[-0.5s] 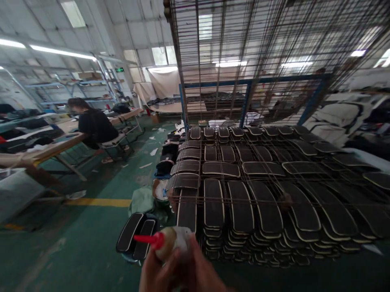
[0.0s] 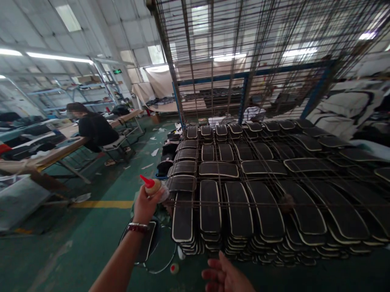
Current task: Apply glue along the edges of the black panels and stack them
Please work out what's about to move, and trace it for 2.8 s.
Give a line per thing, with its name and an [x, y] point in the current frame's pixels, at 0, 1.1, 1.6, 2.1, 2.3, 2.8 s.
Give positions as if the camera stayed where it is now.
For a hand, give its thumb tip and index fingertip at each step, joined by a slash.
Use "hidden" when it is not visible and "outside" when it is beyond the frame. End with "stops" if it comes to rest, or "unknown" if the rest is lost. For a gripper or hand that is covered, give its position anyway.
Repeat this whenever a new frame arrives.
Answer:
glue bottle with red nozzle: [155, 190] [160, 188] [168, 187] [181, 192] [186, 180] [190, 169]
left hand: [164, 189]/[155, 184] [168, 192]/[160, 185] [171, 193]/[164, 185] [184, 199]/[180, 194] [189, 189]/[186, 184] [194, 180]/[190, 170]

